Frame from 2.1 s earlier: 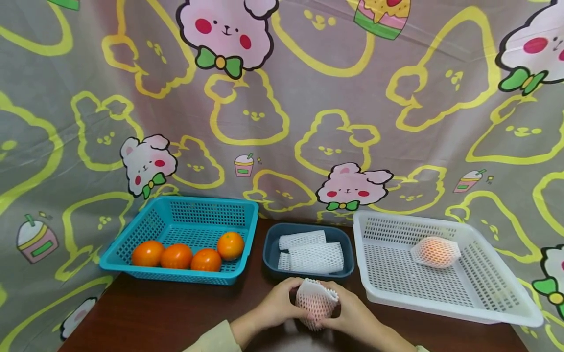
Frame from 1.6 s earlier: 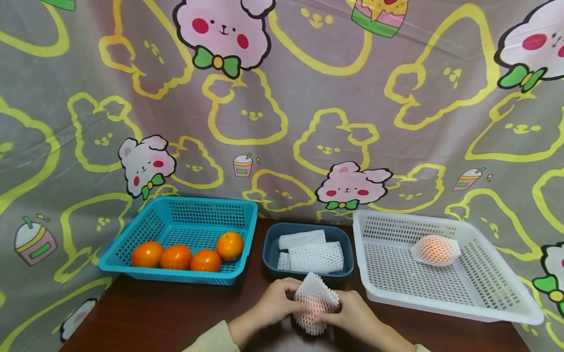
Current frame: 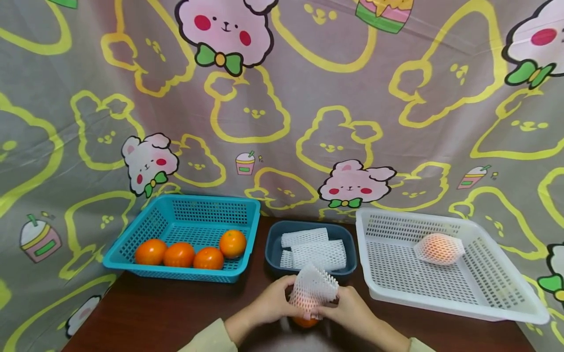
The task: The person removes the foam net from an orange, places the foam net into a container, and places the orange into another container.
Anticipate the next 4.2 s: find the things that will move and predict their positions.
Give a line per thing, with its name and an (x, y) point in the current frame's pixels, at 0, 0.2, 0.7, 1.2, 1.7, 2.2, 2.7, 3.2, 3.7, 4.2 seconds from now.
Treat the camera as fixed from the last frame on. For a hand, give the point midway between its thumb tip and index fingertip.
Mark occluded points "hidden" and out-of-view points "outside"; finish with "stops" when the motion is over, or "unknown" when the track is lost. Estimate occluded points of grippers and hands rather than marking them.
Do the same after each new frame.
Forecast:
white foam net: (312, 291) (315, 288) (319, 284) (319, 274) (323, 253) (321, 232) (307, 227) (303, 234) (305, 241) (303, 241)
right hand: (315, 304) (317, 301) (318, 294) (319, 284) (324, 263) (330, 236) (320, 229) (309, 234) (299, 248) (297, 251)

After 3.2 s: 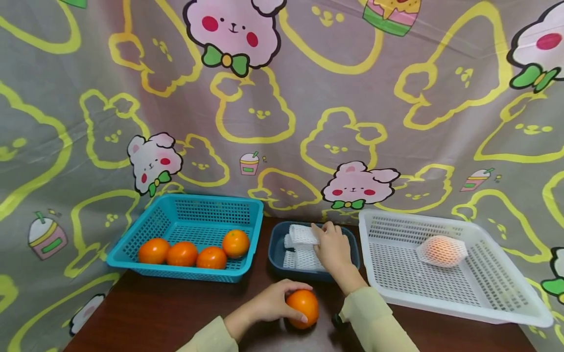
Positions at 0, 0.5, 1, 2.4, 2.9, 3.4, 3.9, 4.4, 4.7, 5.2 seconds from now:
orange: (301, 308) (302, 309) (301, 308) (299, 296) (303, 287) (278, 267) (250, 243) (227, 231) (213, 225) (205, 225)
left hand: (309, 304) (309, 304) (309, 304) (305, 288) (308, 277) (282, 256) (249, 233) (223, 221) (211, 213) (203, 216)
right hand: (312, 235) (302, 249) (300, 251) (307, 251) (309, 245) (304, 242) (284, 244) (258, 250) (252, 251) (251, 250)

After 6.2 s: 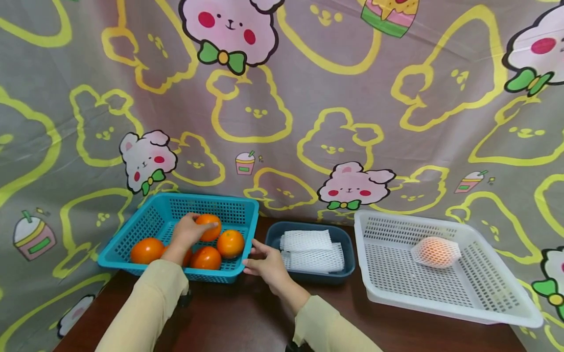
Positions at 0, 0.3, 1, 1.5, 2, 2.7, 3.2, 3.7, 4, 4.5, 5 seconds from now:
left hand: (205, 221) (205, 222) (206, 229) (203, 229) (201, 228) (205, 226) (226, 229) (252, 232) (265, 239) (291, 248) (312, 254)
right hand: (246, 251) (246, 251) (246, 251) (246, 250) (246, 251) (253, 248) (268, 250) (296, 247) (320, 244) (356, 235) (394, 235)

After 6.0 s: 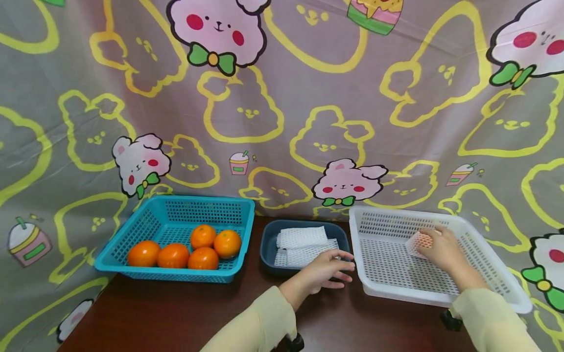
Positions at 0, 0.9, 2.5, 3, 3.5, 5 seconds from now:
orange: (427, 243) (429, 249) hidden (426, 271) (422, 268) (369, 257)
white foam net: (421, 244) (423, 249) hidden (422, 269) (416, 265) (365, 255)
left hand: (354, 263) (359, 261) (359, 261) (358, 261) (360, 262) (337, 264)
right hand: (422, 240) (430, 250) unknown

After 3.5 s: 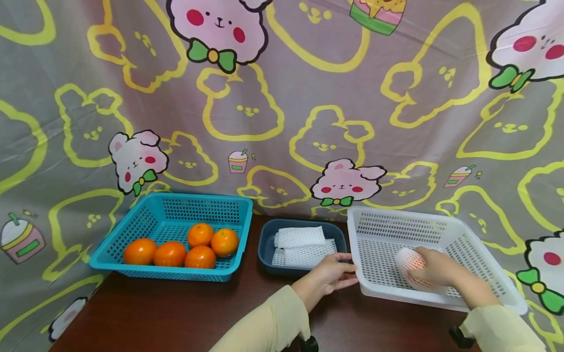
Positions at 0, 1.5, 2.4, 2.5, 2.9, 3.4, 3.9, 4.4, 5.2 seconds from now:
orange: (420, 269) (368, 257) (329, 299) (328, 300) (318, 299) (311, 302) (309, 305) (309, 306) (306, 311)
white foam net: (414, 266) (363, 255) (326, 299) (325, 300) (316, 298) (311, 299) (309, 300) (309, 301) (307, 305)
left hand: (357, 263) (335, 264) (305, 298) (303, 298) (304, 289) (306, 289) (304, 289) (305, 288) (308, 298)
right hand: (412, 263) (358, 251) (322, 288) (320, 288) (311, 288) (308, 289) (310, 289) (309, 293) (305, 305)

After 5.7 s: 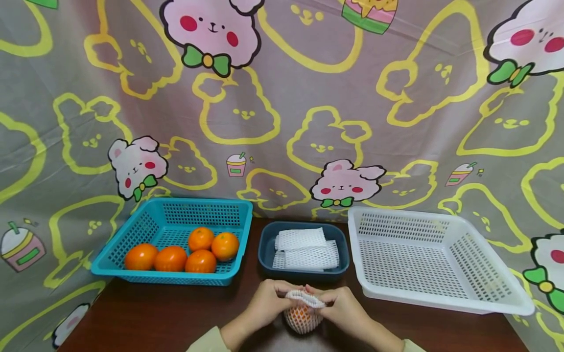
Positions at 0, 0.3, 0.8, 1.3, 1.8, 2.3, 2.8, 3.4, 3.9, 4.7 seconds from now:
orange: (302, 315) (301, 314) (298, 315) (295, 318) (294, 316) (292, 311) stops
white foam net: (303, 309) (302, 309) (300, 306) (297, 309) (297, 308) (296, 302) (296, 301) (301, 296) (298, 295) (309, 251)
left hand: (304, 298) (301, 299) (302, 297) (298, 303) (295, 300) (294, 296) (292, 300) (297, 299) (296, 311) (295, 310)
right hand: (305, 306) (306, 303) (302, 307) (302, 314) (298, 306) (299, 307) (298, 307) (302, 297) (299, 294) (307, 252)

